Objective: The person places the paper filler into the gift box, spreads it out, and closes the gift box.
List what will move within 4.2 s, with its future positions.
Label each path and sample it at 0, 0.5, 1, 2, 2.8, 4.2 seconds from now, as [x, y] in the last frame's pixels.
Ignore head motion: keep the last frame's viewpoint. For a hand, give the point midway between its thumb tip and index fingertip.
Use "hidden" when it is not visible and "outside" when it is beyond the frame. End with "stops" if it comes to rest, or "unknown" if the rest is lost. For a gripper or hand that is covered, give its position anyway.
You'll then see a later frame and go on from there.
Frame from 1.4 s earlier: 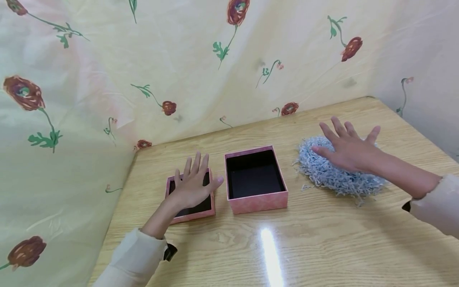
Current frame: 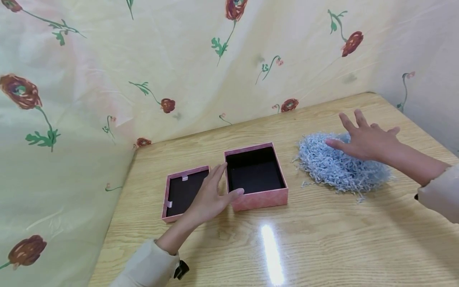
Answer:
right hand: [344, 127] [344, 128] [340, 135] [333, 153] [338, 156] [350, 141]

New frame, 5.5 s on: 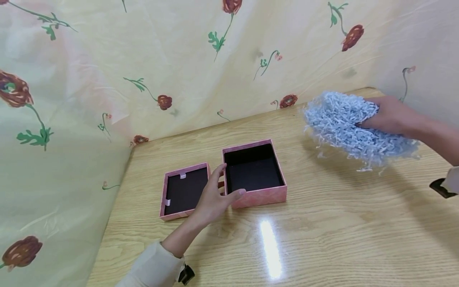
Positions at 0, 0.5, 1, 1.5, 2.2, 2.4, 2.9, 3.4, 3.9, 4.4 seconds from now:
light blue shredded paper filler: [356, 128] [358, 121] [358, 114] [353, 107] [337, 106] [332, 107] [317, 109] [303, 112] [287, 120] [275, 127]
right hand: [361, 113] [366, 104] [371, 96] [364, 92] [344, 93] [338, 93] [326, 93] [306, 102] [290, 108] [280, 116]

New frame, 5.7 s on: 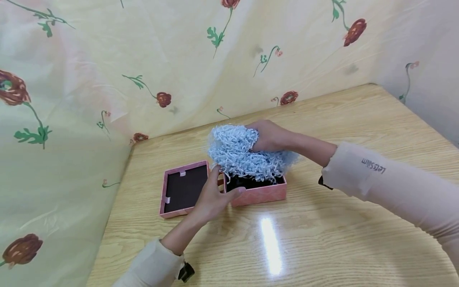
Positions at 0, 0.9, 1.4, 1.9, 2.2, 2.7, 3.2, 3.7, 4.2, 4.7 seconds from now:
light blue shredded paper filler: [250, 154] [242, 163] [243, 166] [244, 165] [244, 165] [245, 165] [243, 165] [242, 166] [244, 167] [247, 168]
right hand: [255, 139] [251, 158] [254, 170] [249, 163] [247, 159] [243, 157] [241, 162] [238, 167] unknown

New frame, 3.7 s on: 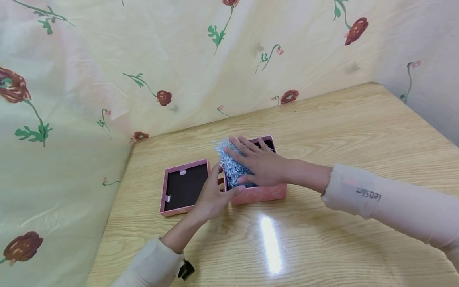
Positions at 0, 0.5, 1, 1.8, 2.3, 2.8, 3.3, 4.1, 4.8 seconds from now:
light blue shredded paper filler: [242, 165] [245, 166] [247, 166] [247, 168] [248, 167] [249, 167] [253, 169] stops

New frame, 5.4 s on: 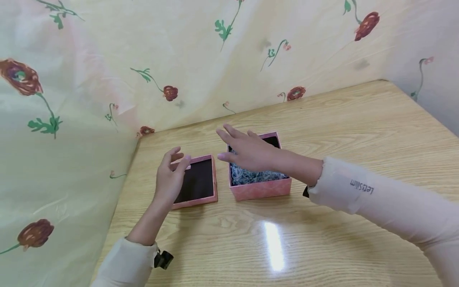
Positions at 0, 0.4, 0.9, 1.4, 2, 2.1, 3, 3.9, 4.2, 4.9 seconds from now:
pink gift box lid with black lining: [192, 181] [192, 181] [192, 181] [192, 181] [191, 182] [192, 181] [191, 182] [187, 179] [185, 176] [179, 165]
left hand: [193, 151] [182, 154] [169, 158] [169, 167] [174, 178] [174, 179] [181, 184] [176, 180] [174, 178] [165, 168]
right hand: [224, 142] [219, 146] [208, 159] [197, 177] [205, 183] [208, 183] [211, 192] [207, 191] [206, 189] [201, 178]

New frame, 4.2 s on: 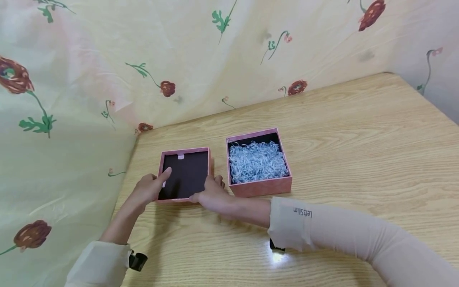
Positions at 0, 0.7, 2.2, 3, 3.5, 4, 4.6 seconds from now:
pink gift box lid with black lining: [183, 175] [176, 164] [231, 126] [249, 122] [250, 120] [249, 117] [249, 115]
left hand: [172, 176] [163, 167] [216, 136] [232, 133] [232, 130] [229, 130] [221, 124]
right hand: [205, 187] [199, 177] [260, 137] [283, 132] [286, 131] [290, 125] [296, 116]

